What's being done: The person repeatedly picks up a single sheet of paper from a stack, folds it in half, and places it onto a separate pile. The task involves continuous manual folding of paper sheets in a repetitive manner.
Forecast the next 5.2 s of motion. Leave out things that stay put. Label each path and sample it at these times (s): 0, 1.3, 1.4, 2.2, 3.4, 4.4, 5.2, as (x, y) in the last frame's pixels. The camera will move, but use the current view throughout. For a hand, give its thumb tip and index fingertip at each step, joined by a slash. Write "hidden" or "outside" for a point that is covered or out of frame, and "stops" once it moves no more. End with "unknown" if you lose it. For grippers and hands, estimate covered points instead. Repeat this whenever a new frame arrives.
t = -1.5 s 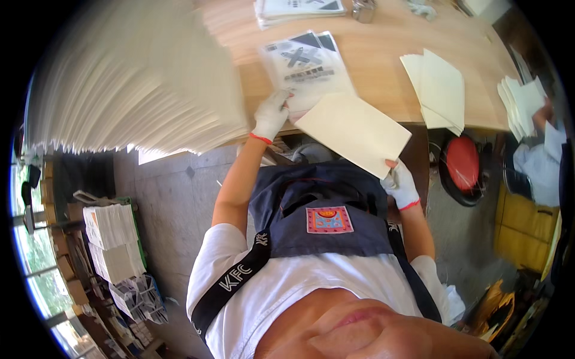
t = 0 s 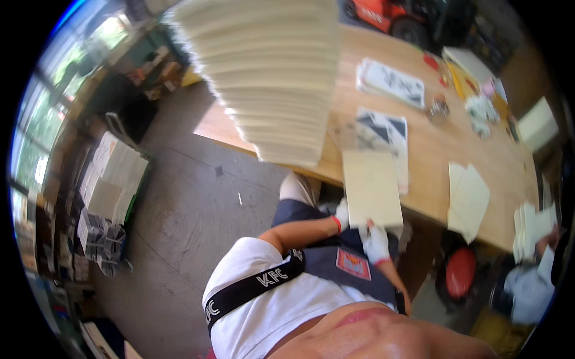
cream paper sheet: (372, 188) (366, 161) (366, 161) (360, 157) hidden hidden hidden
cream paper sheet: (470, 202) (470, 202) (470, 202) (470, 202) hidden (471, 203) (428, 218)
left hand: (355, 197)/(363, 197) (328, 193)/(331, 190) (329, 192)/(333, 189) (333, 171)/(332, 174) (161, 22)/(164, 10) (371, 172)/(380, 166) (355, 163)/(362, 158)
right hand: (373, 221)/(373, 215) (408, 249)/(412, 247) (406, 239)/(411, 236) (368, 200)/(373, 181) outside/(339, 7) (459, 213)/(457, 209) (442, 249)/(441, 238)

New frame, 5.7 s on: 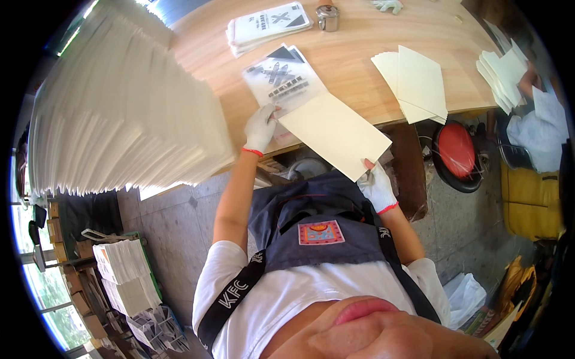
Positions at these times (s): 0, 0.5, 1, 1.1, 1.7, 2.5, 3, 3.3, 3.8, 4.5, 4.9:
cream paper sheet: (335, 135) (321, 134) (309, 116) (301, 107) (295, 107) (292, 118) (274, 111) (160, 94) hidden hidden hidden
clear printed plastic bag: (284, 90) (288, 105) (303, 108) (299, 103) (294, 105) (290, 112) (273, 109) (168, 85) hidden hidden hidden
clear printed plastic bag: hidden hidden hidden hidden hidden hidden (281, 105) (281, 105) (281, 105) (281, 105) (291, 96)
left hand: (272, 119)/(278, 112) (279, 121)/(288, 108) (320, 157)/(322, 152) (315, 156)/(319, 150) (286, 160)/(291, 162) (277, 156)/(272, 164) (266, 141)/(259, 147) (112, 170)/(100, 155) (61, 208)/(57, 193) (287, 145)/(287, 130) (287, 125)/(290, 114)
right hand: (366, 159)/(364, 155) (350, 167)/(345, 164) (330, 148)/(326, 142) (330, 136)/(323, 132) (302, 164)/(302, 160) (333, 138)/(339, 140) (324, 128)/(319, 134) (267, 37)/(256, 48) (127, 51)/(136, 63) (446, 110)/(441, 115) (436, 89)/(431, 89)

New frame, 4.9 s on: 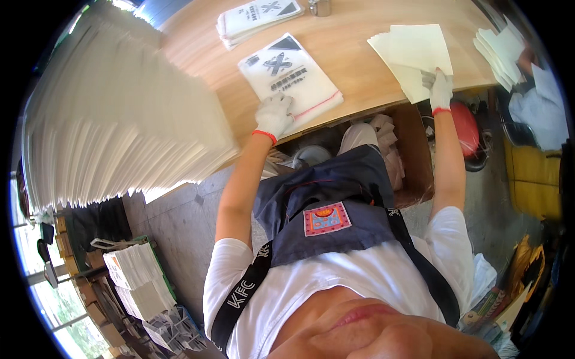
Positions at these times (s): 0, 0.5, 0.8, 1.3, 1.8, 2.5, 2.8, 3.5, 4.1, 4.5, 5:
cream paper sheet: (422, 54) (340, 137) (336, 126) (328, 128) (303, 90) (297, 94) (301, 99) (295, 110) (161, 71) hidden hidden
clear printed plastic bag: (290, 83) (286, 82) (280, 84) (280, 97) (293, 89) (285, 97) (289, 100) (290, 105) (131, 90) hidden hidden
left hand: (288, 113)/(290, 101) (272, 112)/(276, 104) (274, 109)/(285, 101) (301, 117)/(301, 107) (323, 142)/(328, 139) (293, 146)/(299, 149) (282, 153)/(282, 151) (270, 144)/(271, 151) (119, 173)/(106, 164) (34, 189)/(37, 176) (215, 195)/(215, 189)
right hand: (436, 68)/(431, 68) (390, 138)/(379, 135) (381, 137)/(377, 131) (382, 142)/(374, 135) (346, 121)/(335, 117) (315, 143)/(311, 140) (410, 149)/(411, 148) (345, 118)/(349, 123) (277, 33)/(262, 40) (69, 60)/(73, 68) (383, 81)/(379, 87)

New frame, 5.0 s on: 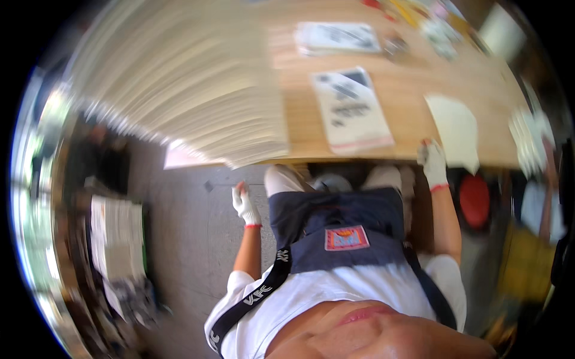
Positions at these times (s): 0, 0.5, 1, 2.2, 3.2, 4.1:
cream paper sheet: (454, 131) (454, 131) (449, 145) (395, 162) (387, 171) (384, 186)
left hand: (241, 186)/(242, 181) (324, 182)/(328, 181) (337, 151)/(340, 143) (322, 133)/(331, 129) (320, 148)/(323, 137) (336, 141)/(342, 134)
right hand: (430, 138)/(425, 142) (450, 157)/(444, 156) (453, 173)/(451, 170) (404, 191)/(400, 180) (407, 199)/(402, 191) (420, 199)/(411, 193)

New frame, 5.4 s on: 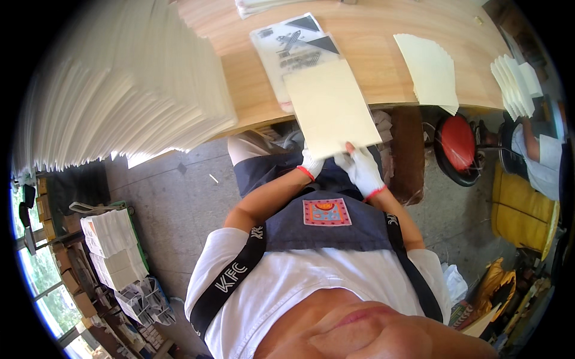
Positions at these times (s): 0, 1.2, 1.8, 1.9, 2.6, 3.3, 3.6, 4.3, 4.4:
cream paper sheet: (331, 108) (317, 82) (309, 92) (309, 91) (107, 18) hidden hidden hidden hidden
clear printed plastic bag: (322, 90) (315, 83) (304, 81) (305, 80) (105, 17) hidden hidden hidden hidden
cream paper sheet: (426, 71) (426, 71) (426, 71) (426, 71) (426, 71) (426, 71) (426, 71) (427, 84) (408, 86)
left hand: (322, 132)/(328, 126) (282, 136)/(283, 134) (270, 122)/(270, 125) (273, 122)/(275, 126) unknown
right hand: (350, 142)/(346, 136) (402, 153)/(404, 153) (357, 109)/(354, 117) (358, 109)/(354, 118) outside (355, 38)/(347, 42) (427, 106)/(421, 107) (432, 116)/(433, 110) (426, 119)/(426, 111)

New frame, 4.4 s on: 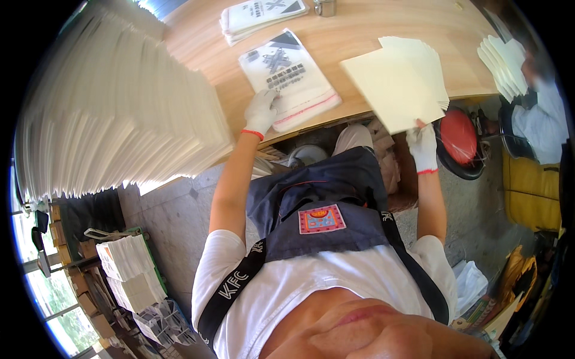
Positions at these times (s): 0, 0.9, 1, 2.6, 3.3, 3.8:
cream paper sheet: (394, 88) (332, 115) (327, 116) (299, 99) (296, 108) (253, 44)
clear printed plastic bag: (287, 81) (283, 81) (285, 80) (298, 98) (292, 98) (258, 36)
left hand: (271, 107)/(277, 98) (272, 109)/(278, 95) (280, 109)/(259, 98) (280, 154)/(280, 153) (273, 143)/(273, 147) (245, 125)/(226, 121)
right hand: (417, 118)/(417, 110) (361, 141)/(360, 134) (362, 145)/(360, 135) (398, 140)/(398, 139) (343, 118)/(344, 125) (334, 69)/(321, 73)

